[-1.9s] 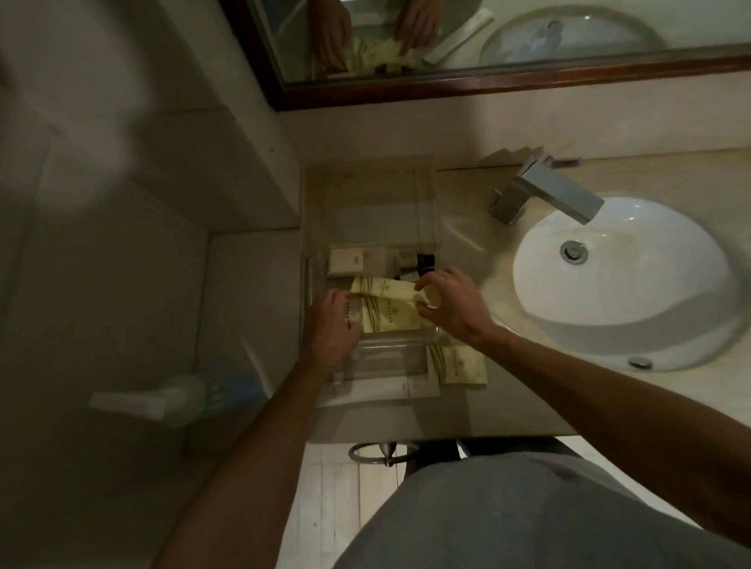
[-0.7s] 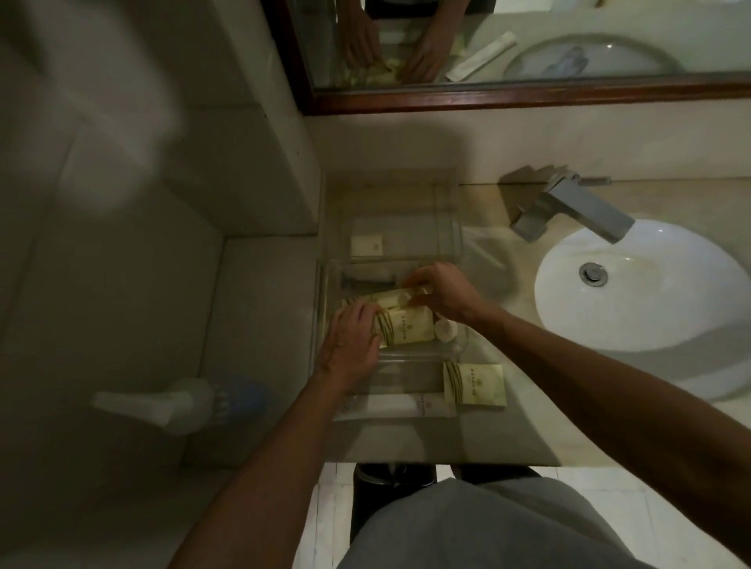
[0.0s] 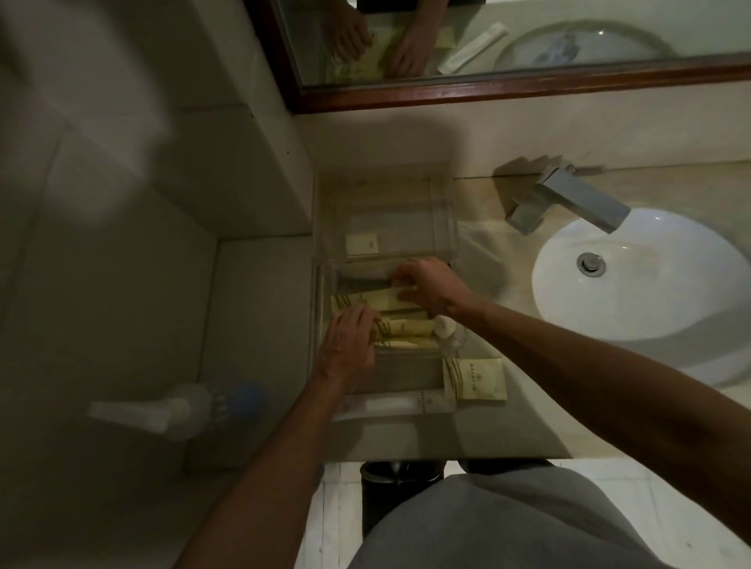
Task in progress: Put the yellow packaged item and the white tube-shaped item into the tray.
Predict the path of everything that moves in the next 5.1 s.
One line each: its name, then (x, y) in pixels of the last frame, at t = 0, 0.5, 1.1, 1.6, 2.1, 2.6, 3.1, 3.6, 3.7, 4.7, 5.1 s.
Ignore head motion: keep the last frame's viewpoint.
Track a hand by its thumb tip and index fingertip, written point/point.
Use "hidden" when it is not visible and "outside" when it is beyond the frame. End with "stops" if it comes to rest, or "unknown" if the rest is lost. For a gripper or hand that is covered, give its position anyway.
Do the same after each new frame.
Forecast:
yellow tube with white cap: (380, 300) (394, 312) (397, 307) (411, 307) stops
yellow square packet: (476, 379) (476, 379) (476, 379) (476, 379) (469, 375) (478, 380) (372, 325) (400, 321) (401, 324) (401, 316) (401, 316)
long white packet: hidden hidden hidden (510, 341) (510, 341) (510, 341) (510, 341) (510, 341) (510, 341) (375, 340) (393, 342)
left hand: (368, 339)/(377, 322) (368, 327)/(372, 301) (363, 321)/(364, 299) (361, 326)/(365, 304) (355, 323)/(356, 301) (344, 324)/(344, 306) (348, 348)/(343, 305) (356, 330)/(362, 310) (354, 331)/(359, 306) (326, 299)/(329, 287) (364, 327)/(362, 312)
right hand: (401, 293)/(394, 282) (413, 297)/(404, 286) (406, 302)/(405, 294) (410, 337)/(402, 323) (458, 381)/(460, 338) (474, 405)/(472, 360) (399, 331)/(397, 290) (417, 339)/(410, 304) (418, 342)/(412, 304) (405, 332)/(405, 305) (412, 391)/(410, 364)

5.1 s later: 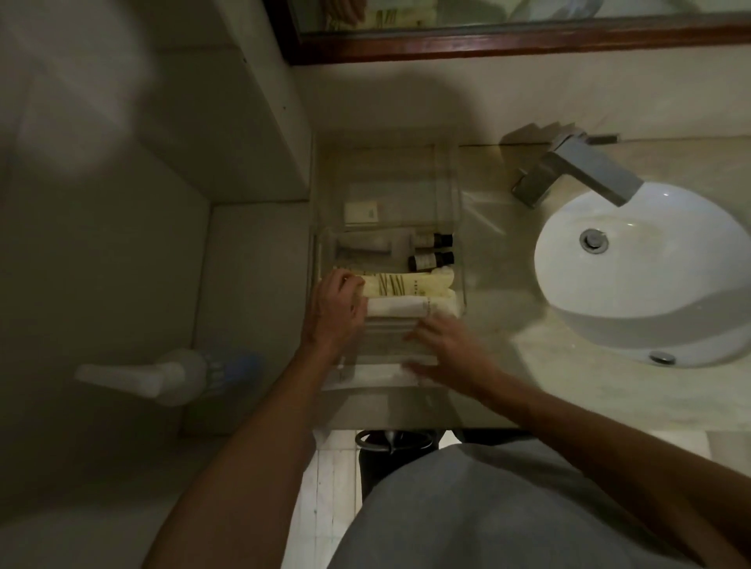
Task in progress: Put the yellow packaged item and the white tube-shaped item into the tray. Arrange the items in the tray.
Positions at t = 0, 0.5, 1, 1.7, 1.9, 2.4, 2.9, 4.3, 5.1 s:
clear plastic tray: (387, 279) (387, 279) (387, 279) (387, 279) (387, 279) (387, 279) (387, 279) (388, 316) (387, 318)
long white packet: (383, 375) (388, 291) (412, 274) (477, 361) (473, 364) (429, 317) (387, 283) (386, 327) (386, 327)
small cream soap box: (361, 212) (361, 212) (361, 212) (361, 212) (361, 212) (361, 212) (361, 212) (361, 212) (372, 239)
left hand: (363, 297)/(361, 282) (324, 258)/(326, 254) (334, 273)/(332, 265) (337, 281)/(337, 274) (339, 285)/(337, 277) (327, 280)/(331, 277) (344, 290)/(336, 265) (350, 301)/(336, 276) (345, 299)/(336, 275)
right hand: (410, 362)/(408, 336) (433, 300)/(432, 285) (453, 286)/(454, 274) (521, 380)/(545, 318) (488, 379)/(492, 333) (477, 316)/(476, 315) (422, 294)/(418, 278) (367, 257)/(376, 229) (383, 247)/(384, 243)

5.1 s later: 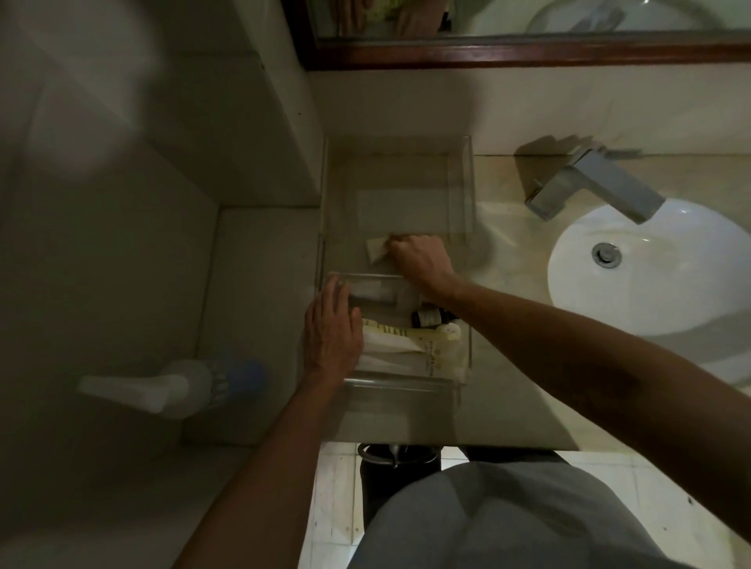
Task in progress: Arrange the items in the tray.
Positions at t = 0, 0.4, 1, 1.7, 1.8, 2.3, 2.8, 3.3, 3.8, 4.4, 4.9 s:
clear plastic tray: (397, 328) (397, 328) (397, 328) (397, 328) (397, 328) (395, 330) (394, 294) (396, 263) (397, 238) (396, 223) (396, 213)
small cream soap box: (381, 248) (377, 294) (375, 303) (366, 301) stops
left hand: (353, 309)/(344, 284) (337, 312)/(329, 281) (382, 332)/(376, 296) (385, 336)/(359, 294) (385, 336)/(359, 294) (395, 376)/(369, 312) (382, 356)/(377, 284) (383, 319)/(378, 251) (366, 294)/(367, 261) (364, 286)/(366, 249) (356, 267)/(363, 252)
right hand: (392, 257)/(394, 252) (387, 317)/(383, 293) (402, 318)/(398, 297) (440, 354)/(439, 317) (435, 352)/(438, 313) (421, 392)/(457, 308) (431, 349)/(465, 265) (433, 318)/(466, 248) (426, 291)/(444, 244) (430, 279)/(446, 243) (436, 265)/(453, 238)

